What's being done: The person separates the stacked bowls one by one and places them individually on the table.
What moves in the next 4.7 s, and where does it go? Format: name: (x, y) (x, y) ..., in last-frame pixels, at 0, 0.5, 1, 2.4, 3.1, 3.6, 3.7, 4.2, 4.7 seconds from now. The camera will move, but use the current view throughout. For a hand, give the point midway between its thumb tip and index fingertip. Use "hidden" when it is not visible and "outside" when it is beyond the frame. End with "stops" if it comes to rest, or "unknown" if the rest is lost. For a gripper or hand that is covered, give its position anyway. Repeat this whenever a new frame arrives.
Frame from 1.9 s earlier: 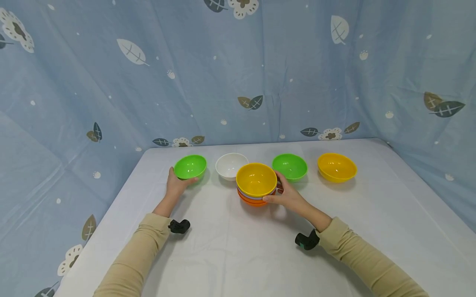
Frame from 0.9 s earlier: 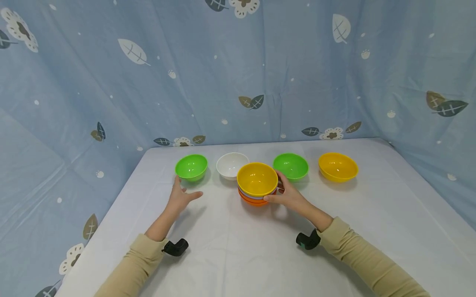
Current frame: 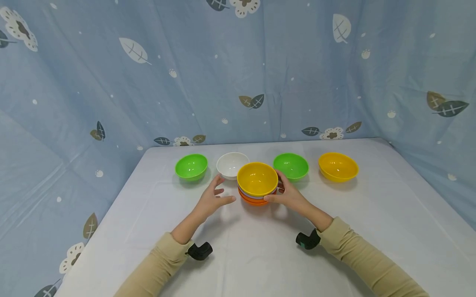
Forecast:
yellow bowl: (257, 180) (257, 180) (257, 180) (257, 178) (282, 168) (316, 170) (323, 172) (348, 182) (357, 194)
left hand: (225, 186) (241, 185) (244, 185) stops

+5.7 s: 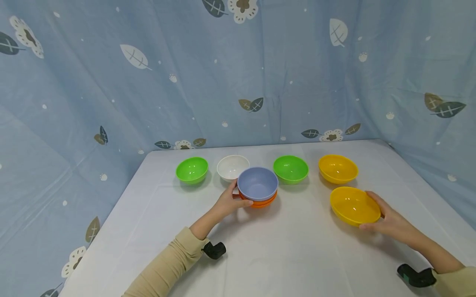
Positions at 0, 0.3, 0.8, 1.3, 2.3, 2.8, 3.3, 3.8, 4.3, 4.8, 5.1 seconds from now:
right hand: (365, 208) (364, 210) (364, 211) (362, 198) (318, 187) (295, 183) (276, 183) (268, 183) (263, 185) stops

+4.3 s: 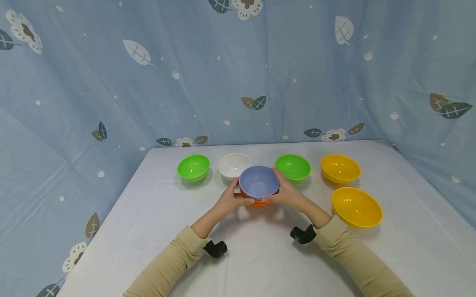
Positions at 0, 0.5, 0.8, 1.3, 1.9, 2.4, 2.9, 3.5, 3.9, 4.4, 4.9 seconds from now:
lavender-blue bowl: (260, 182) (259, 182) (261, 181) (267, 178) (285, 177) (301, 187) (303, 196) (300, 202) stops
right hand: (265, 183) (266, 183) (266, 181) (273, 177) (292, 176) (308, 186) (311, 197) (309, 202) (308, 206) (306, 209) (297, 201)

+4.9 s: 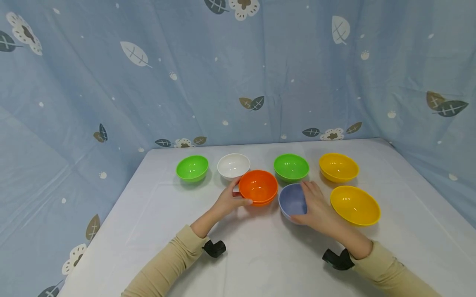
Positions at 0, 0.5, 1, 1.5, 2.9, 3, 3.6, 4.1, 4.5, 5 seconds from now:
orange bowl: (258, 186) (258, 186) (258, 187) (259, 188) (235, 181) (230, 184) (219, 196) (222, 203) stops
left hand: (246, 188) (246, 189) (249, 188) (251, 188) (226, 183) (220, 185) (210, 197) (213, 205) (214, 210) (219, 201)
right hand: (296, 200) (276, 197) (271, 195) stops

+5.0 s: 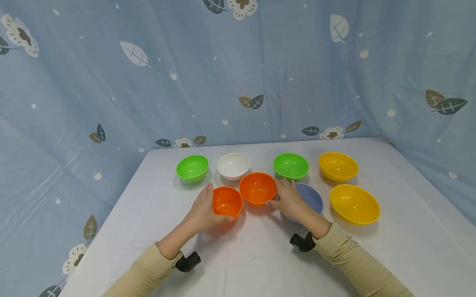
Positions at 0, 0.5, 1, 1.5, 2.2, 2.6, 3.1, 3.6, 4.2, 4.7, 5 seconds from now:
smaller orange bowl: (258, 189) (258, 189) (258, 189) (259, 189) (259, 189) (259, 186) (255, 177) (239, 168) (209, 171) (197, 178) (192, 183)
left hand: (219, 201) (241, 190) (251, 188) (255, 189) (257, 189) (257, 186) (251, 177) (233, 168) (205, 172) (191, 179) (187, 184)
right hand: (268, 192) (269, 192) (270, 192) (269, 192) (272, 192) (274, 189) (275, 189) (273, 192) (267, 196) (259, 200) (255, 202)

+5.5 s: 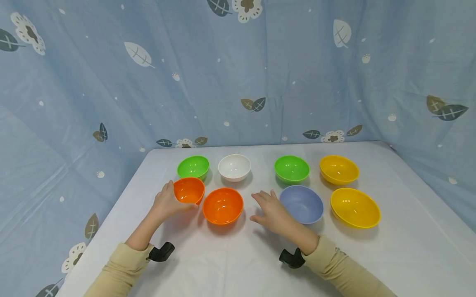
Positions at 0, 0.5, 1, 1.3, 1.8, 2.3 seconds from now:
right hand: (250, 209) (240, 214) (236, 215) (237, 217) (239, 218) (241, 218)

